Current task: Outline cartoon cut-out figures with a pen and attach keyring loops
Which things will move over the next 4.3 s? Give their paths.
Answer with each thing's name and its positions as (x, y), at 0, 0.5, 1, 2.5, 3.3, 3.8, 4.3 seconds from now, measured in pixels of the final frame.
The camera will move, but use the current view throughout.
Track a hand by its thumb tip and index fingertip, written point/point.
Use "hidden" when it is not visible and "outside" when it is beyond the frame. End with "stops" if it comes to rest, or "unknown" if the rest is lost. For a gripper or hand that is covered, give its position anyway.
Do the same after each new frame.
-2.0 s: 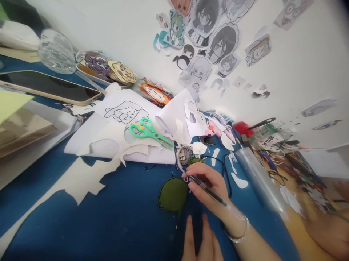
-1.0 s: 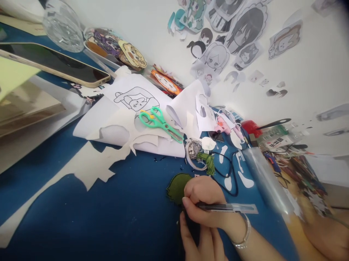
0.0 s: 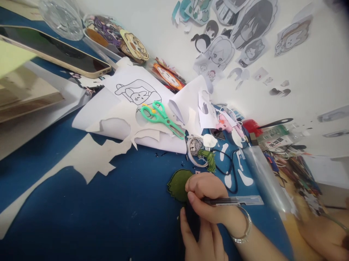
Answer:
clear pen with black grip: (228, 201) (240, 193) (233, 201) (237, 196) (236, 193) stops
left hand: (218, 232)/(212, 220) (220, 233)/(213, 221) (223, 234)/(214, 230) (218, 234)/(212, 225) (215, 233)/(212, 223) (218, 234)/(213, 218) (217, 233)/(213, 218)
right hand: (189, 194)/(209, 204) (202, 184)/(219, 198) (195, 194)/(214, 204) (201, 187)/(222, 198) (201, 185)/(221, 196) stops

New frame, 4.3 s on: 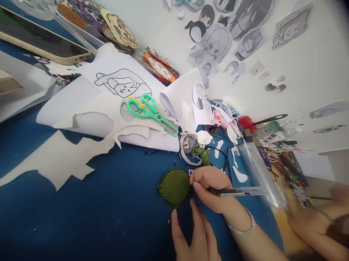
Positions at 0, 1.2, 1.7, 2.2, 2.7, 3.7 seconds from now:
clear pen with black grip: (230, 191) (230, 190) (230, 188) (230, 186) stops
right hand: (195, 183)/(215, 194) (196, 179)/(215, 192) (197, 176)/(215, 190) (197, 175)/(215, 188) (198, 172)/(216, 185) (197, 170)/(212, 185)

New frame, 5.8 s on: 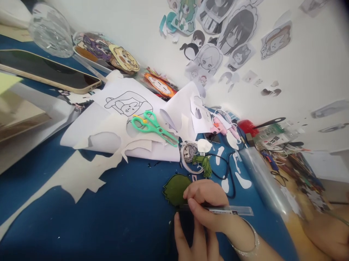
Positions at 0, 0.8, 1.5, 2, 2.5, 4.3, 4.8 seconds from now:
clear pen with black grip: (218, 210) (223, 205) (223, 205) (225, 201) (224, 199) (228, 197) (230, 214)
green-haired cartoon cut-out figure: hidden (179, 198) (180, 198) (180, 198) (179, 198) (181, 194) (181, 189)
right hand: (189, 199)/(205, 210) (195, 197)/(212, 209) (195, 199)/(211, 209) (198, 194)/(215, 205) (197, 194)/(214, 204) (205, 186)/(200, 183) (199, 197)/(211, 212)

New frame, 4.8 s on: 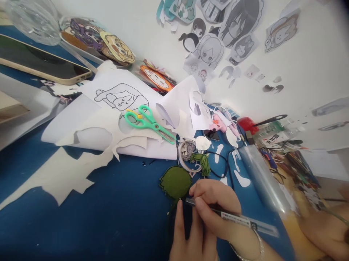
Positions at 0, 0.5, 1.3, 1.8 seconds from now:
clear pen with black grip: (229, 217) (222, 220) stops
left hand: (211, 232)/(218, 215) (205, 238)/(212, 222) (208, 238)/(212, 223) (210, 238)/(213, 221)
right hand: (196, 198)/(209, 215) (186, 203)/(197, 223) (184, 202)/(196, 228) (183, 203)/(196, 226)

